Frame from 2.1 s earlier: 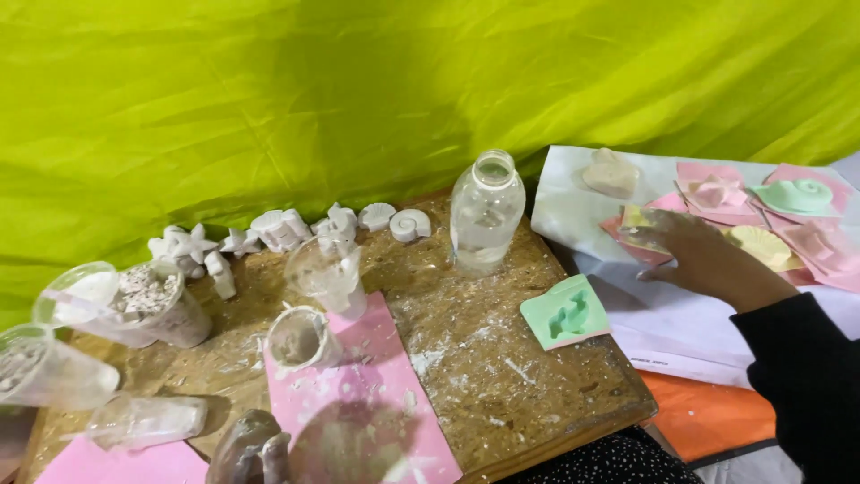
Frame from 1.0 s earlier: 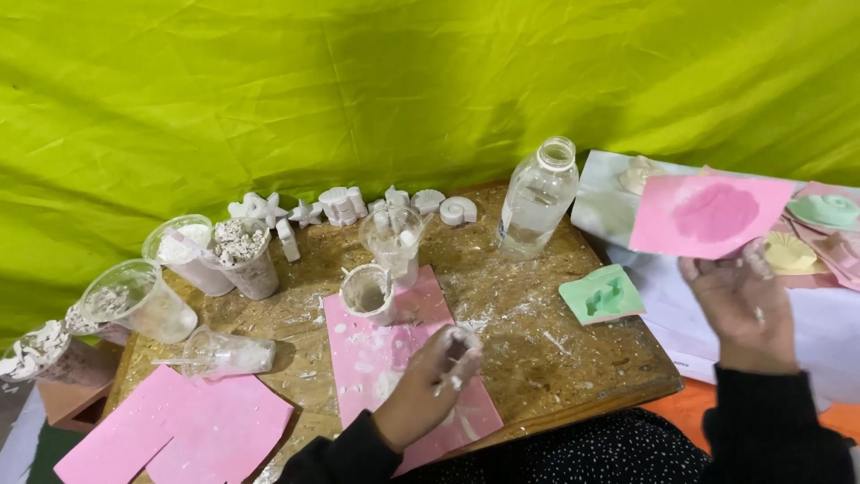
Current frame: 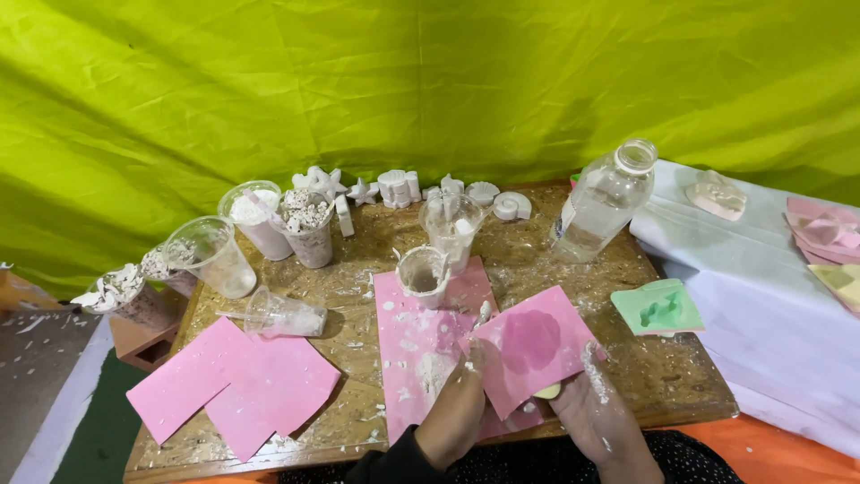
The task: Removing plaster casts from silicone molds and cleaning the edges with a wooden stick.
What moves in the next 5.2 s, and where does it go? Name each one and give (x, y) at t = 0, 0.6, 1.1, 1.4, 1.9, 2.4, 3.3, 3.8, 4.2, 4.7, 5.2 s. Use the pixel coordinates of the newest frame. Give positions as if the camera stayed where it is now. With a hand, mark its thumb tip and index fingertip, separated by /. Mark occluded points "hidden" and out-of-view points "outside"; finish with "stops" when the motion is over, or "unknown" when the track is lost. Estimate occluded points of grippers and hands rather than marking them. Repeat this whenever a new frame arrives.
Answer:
pink paper square with a damp stain: (532, 348) (329, 340) (272, 361) (279, 380) stops
yellow silicone mold: (548, 390) (539, 348) (540, 349) (543, 335) (553, 317) (551, 326) (539, 334) (539, 340) stops
plaster seahorse cast: hidden (541, 341) (542, 343) (545, 328) (553, 310) (553, 320) (542, 328) (542, 333) stops
left hand: (473, 340)/(494, 341) (364, 417)/(308, 380) (335, 396)/(311, 358) (457, 375)/(462, 344) (521, 289)/(520, 298) (520, 292)/(513, 302) (516, 299)/(516, 300) (518, 296)/(513, 307) (516, 302)/(503, 282) (515, 301)/(510, 285) (516, 302)/(513, 289)
right hand: (590, 343)/(552, 320) (577, 346)/(575, 310) (573, 351)/(573, 318) (574, 334)/(576, 309) (574, 314)/(576, 317) (586, 325)/(591, 326) (587, 320)/(584, 312) (580, 328)/(576, 324) stops

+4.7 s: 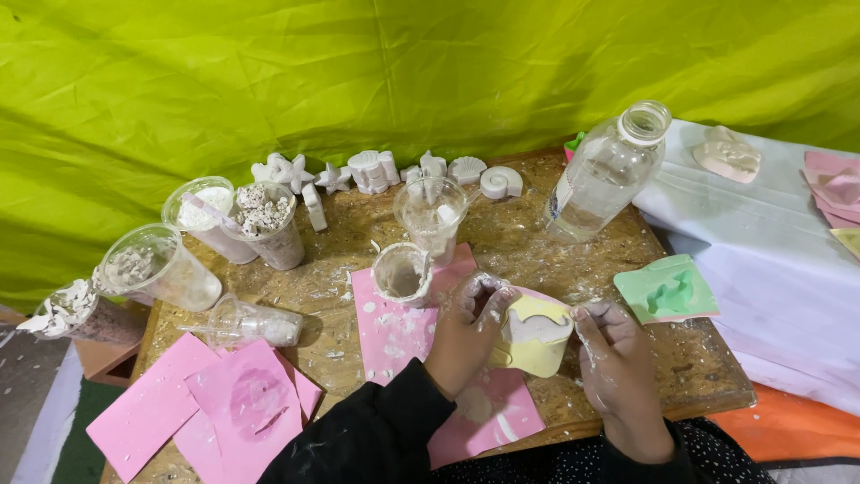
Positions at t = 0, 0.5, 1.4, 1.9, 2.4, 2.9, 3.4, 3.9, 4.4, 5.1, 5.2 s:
yellow silicone mold: (535, 337) (535, 338) (539, 337) (536, 328) (535, 332) (535, 338) (534, 338) (538, 334) (528, 324) (536, 319) (538, 318)
plaster seahorse cast: (539, 328) (540, 331) (544, 329) (540, 327) (541, 331) (542, 335) (541, 336) (592, 306) (579, 305) (568, 356) (565, 350)
left hand: (505, 297)/(499, 276) (506, 298)/(503, 281) (500, 316)/(498, 287) (504, 291)/(507, 294) (503, 292)/(507, 295) (501, 298)/(505, 288) (502, 291)/(507, 296) (509, 297)/(499, 268) (500, 289)/(482, 270) (543, 335)/(538, 324) (541, 332)/(531, 320)
right hand: (577, 313)/(575, 310) (579, 317)/(577, 313) (580, 312)/(582, 312) (586, 308)/(590, 307) (579, 311)/(584, 310) (574, 318)/(574, 315) (574, 320)/(571, 310) (575, 335)/(591, 309) (561, 335)/(563, 292) (573, 375)/(570, 355) (567, 382)/(559, 365)

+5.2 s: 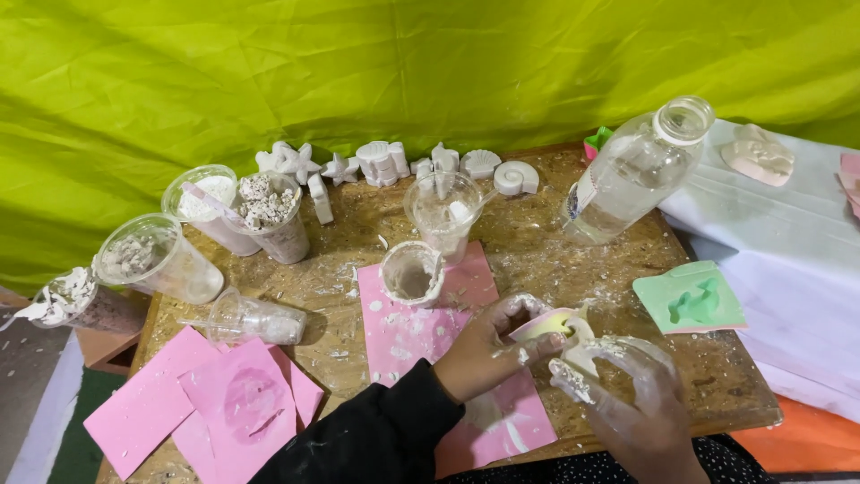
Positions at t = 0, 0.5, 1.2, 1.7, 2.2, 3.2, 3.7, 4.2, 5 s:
yellow silicone mold: (555, 327) (559, 316) (555, 309) (556, 310) (531, 324) (537, 358) stops
plaster seahorse cast: (579, 358) (562, 357) (566, 346) (564, 347) (626, 314) (583, 323) (592, 324) (564, 324) (519, 293)
left hand: (556, 341)/(546, 327) (538, 314)/(517, 330) (537, 310)/(527, 318) (534, 312)/(524, 270) (510, 290)/(513, 286) (558, 354)/(541, 294) (556, 360)/(539, 289) (572, 361)/(550, 287) (528, 317)/(514, 260)
right hand: (580, 391)/(573, 373) (574, 401)/(560, 373) (564, 383)/(561, 364) (564, 377)/(561, 369) (613, 330)/(654, 293) (577, 339)/(600, 297) (592, 341)/(609, 332) (565, 351)/(571, 350) (573, 345)/(590, 303)

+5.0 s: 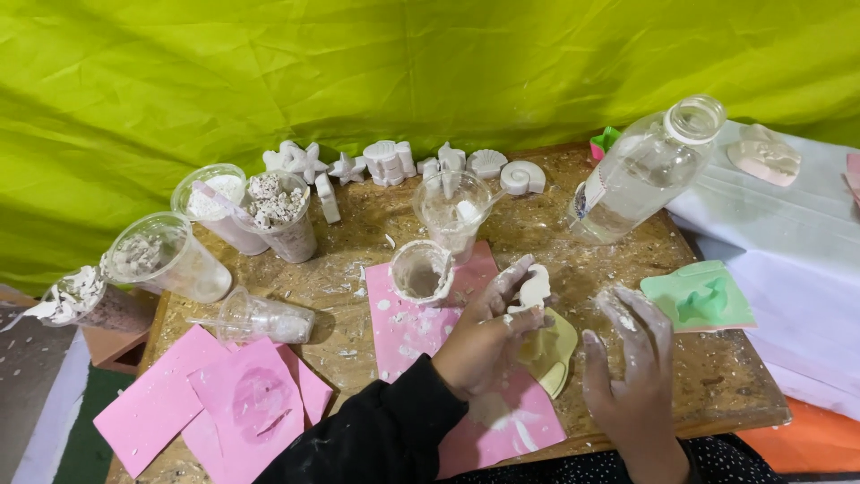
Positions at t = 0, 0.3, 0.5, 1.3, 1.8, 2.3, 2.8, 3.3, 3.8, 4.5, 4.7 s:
plaster seahorse cast: (532, 292) (530, 294) hidden hidden hidden hidden hidden (519, 291) (537, 302) (543, 311) (545, 314)
wooden stick: hidden hidden hidden hidden hidden (291, 161) (276, 146) (533, 246) (549, 311) (552, 303) (553, 303)
left hand: (541, 316)/(526, 259) (536, 314)/(534, 268) (537, 314)/(532, 278) (531, 278)/(527, 228) (430, 297)/(438, 268) (525, 285)/(526, 251) (517, 279)/(523, 249) (503, 268)/(531, 247) (477, 258)/(538, 267) (491, 269)/(556, 271) (493, 269)/(556, 274)
right hand: (586, 345)/(605, 303) (529, 321)/(532, 288) (403, 257)/(388, 231) (333, 172)/(324, 181) (322, 166)/(316, 175) (311, 145)/(300, 144) (297, 114)/(293, 112) (573, 284)/(592, 274) (564, 334)/(576, 321) (574, 331)/(584, 326) (575, 330)/(587, 328)

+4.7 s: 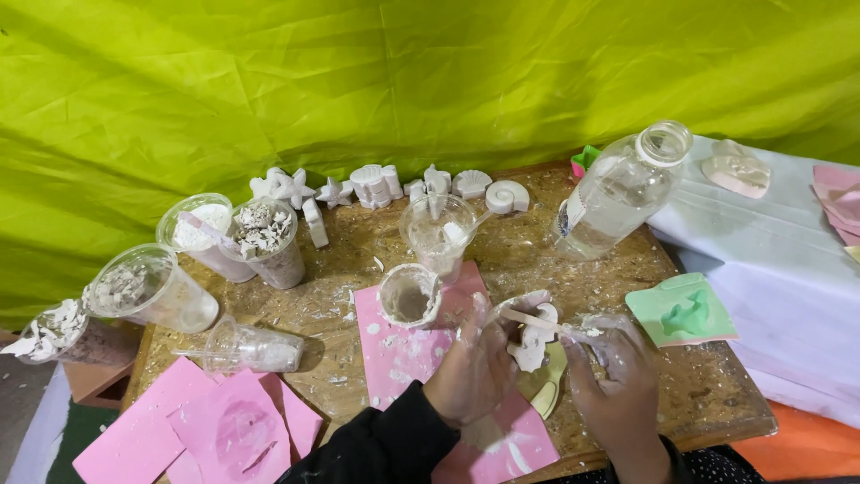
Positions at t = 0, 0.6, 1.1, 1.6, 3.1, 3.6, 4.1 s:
wooden stick: (543, 324) (542, 325) (548, 326) (563, 312) (543, 322) stops
right hand: (565, 351)/(577, 348) (566, 347)/(576, 344) (570, 345)/(581, 349) (586, 339)/(598, 336) (569, 348)/(574, 348) (578, 346)/(583, 342) (573, 349)/(584, 344)

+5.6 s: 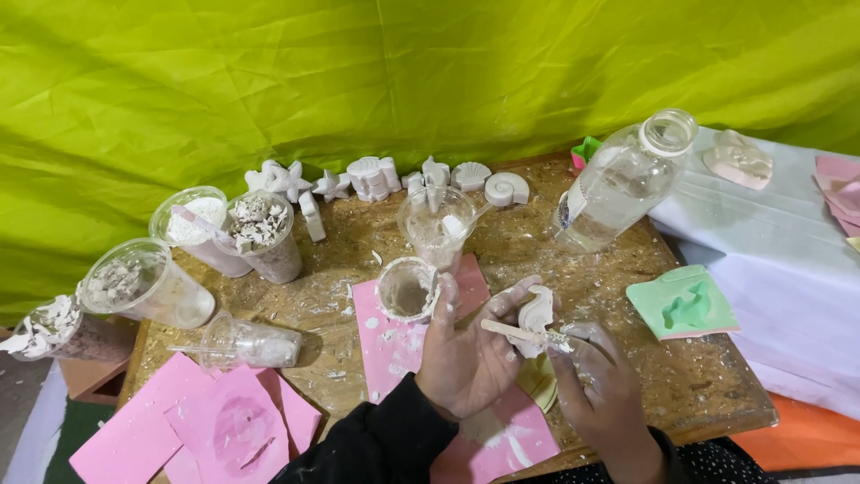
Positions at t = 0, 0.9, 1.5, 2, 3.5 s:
wooden stick: (523, 335) (529, 327) (535, 320) (530, 334) (517, 337)

